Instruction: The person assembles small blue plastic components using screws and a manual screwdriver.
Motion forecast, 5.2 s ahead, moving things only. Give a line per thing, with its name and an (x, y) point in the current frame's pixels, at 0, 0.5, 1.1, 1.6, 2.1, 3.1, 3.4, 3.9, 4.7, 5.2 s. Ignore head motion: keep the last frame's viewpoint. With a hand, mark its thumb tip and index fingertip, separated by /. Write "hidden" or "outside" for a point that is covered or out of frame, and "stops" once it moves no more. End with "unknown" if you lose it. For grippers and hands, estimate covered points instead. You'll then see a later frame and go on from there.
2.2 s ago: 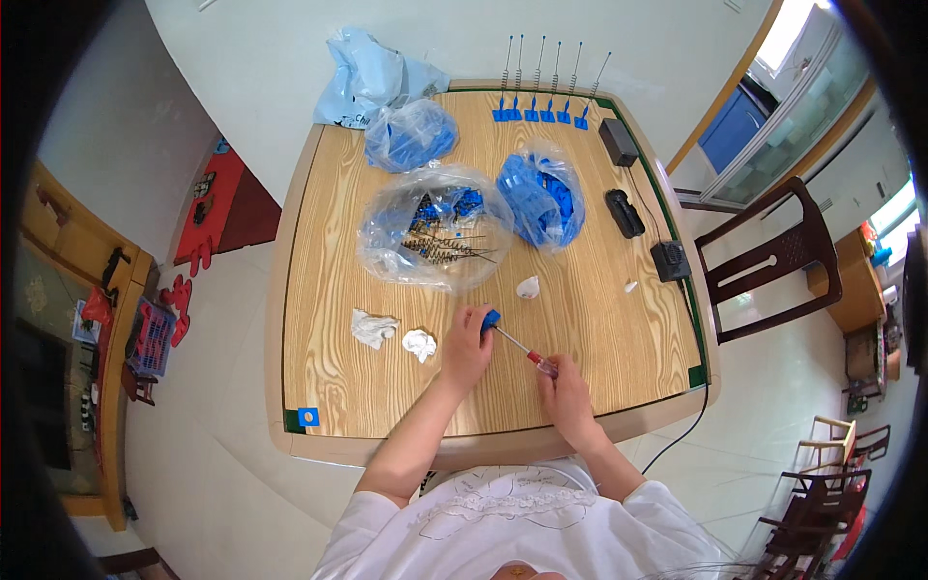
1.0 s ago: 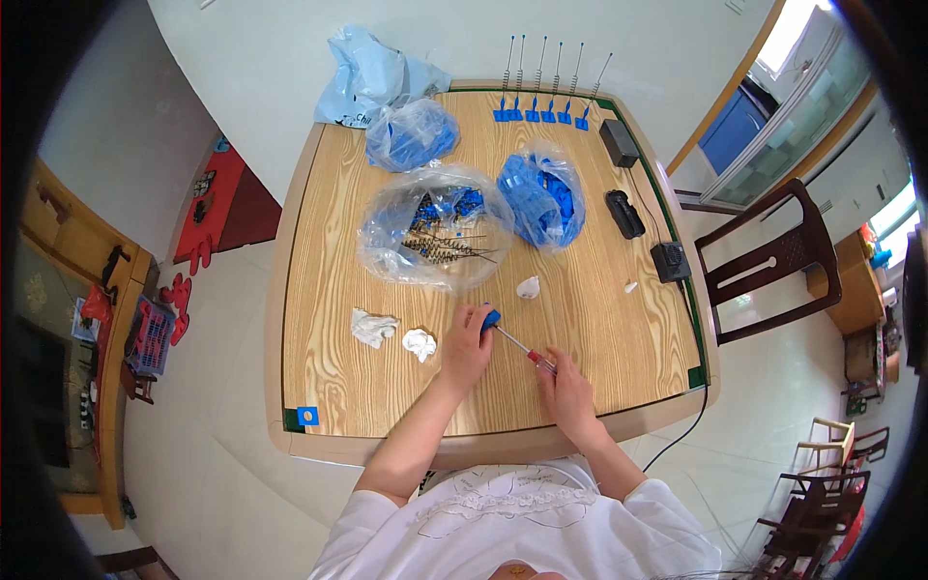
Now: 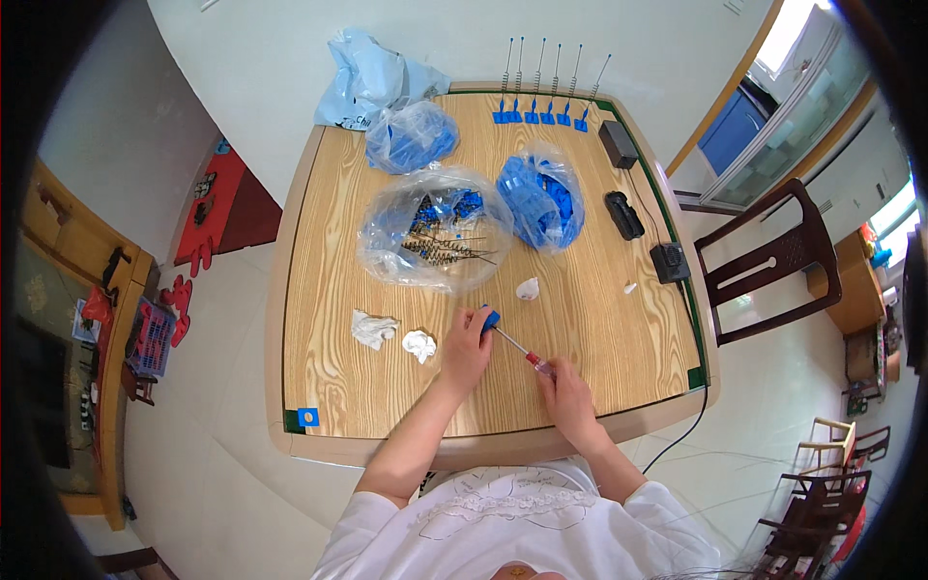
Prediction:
red-handled screwdriver: (526, 354) (527, 353) (527, 355) (526, 355) (526, 355) (524, 355) (526, 356) (522, 352) (579, 338) (588, 327)
left hand: (487, 331)/(489, 309) (488, 334)/(489, 312) (488, 334)/(488, 310) (488, 334)/(487, 310) (489, 335)/(487, 310) (487, 333)/(487, 309) (488, 332)/(489, 309) (487, 333)/(488, 310) (487, 334)/(478, 308) (482, 351)/(477, 307)
right hand: (545, 375)/(551, 364) (544, 375)/(553, 363) (543, 374)/(551, 365) (541, 376)/(549, 365) (543, 375)/(548, 362) (538, 376)/(534, 355) (538, 372)/(532, 355) (532, 372)/(524, 349) (582, 358)/(584, 340) (520, 360)/(517, 334)

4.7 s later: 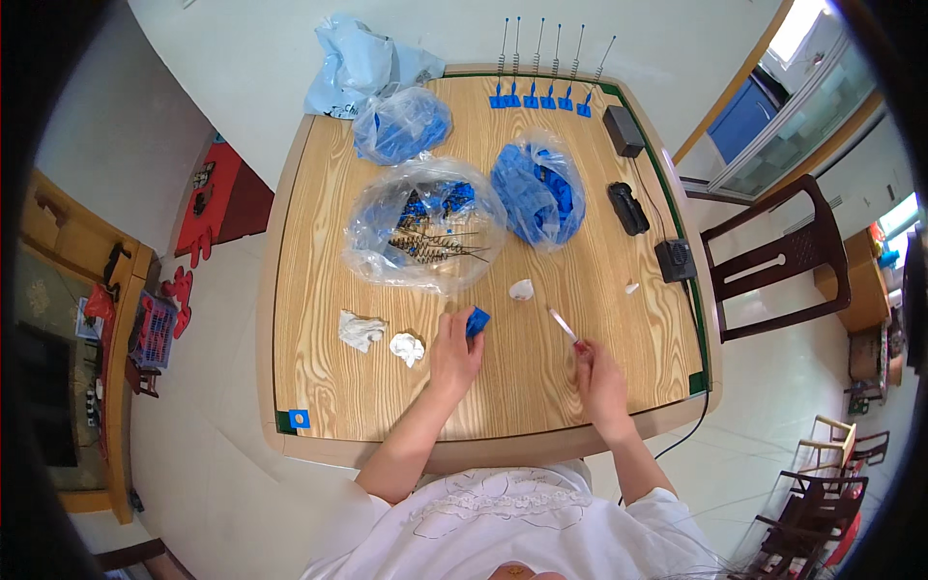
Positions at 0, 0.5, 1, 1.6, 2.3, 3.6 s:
left hand: (479, 336)/(470, 309) (474, 353)/(468, 309) (474, 354)/(470, 326) (476, 358)/(471, 324) (476, 354)/(472, 322) (421, 276)/(423, 265)
right hand: (578, 362)/(581, 343) (512, 364)/(509, 338) (486, 354)/(484, 334) (485, 354)/(484, 324) (488, 350)/(481, 330) (522, 261)/(531, 255)

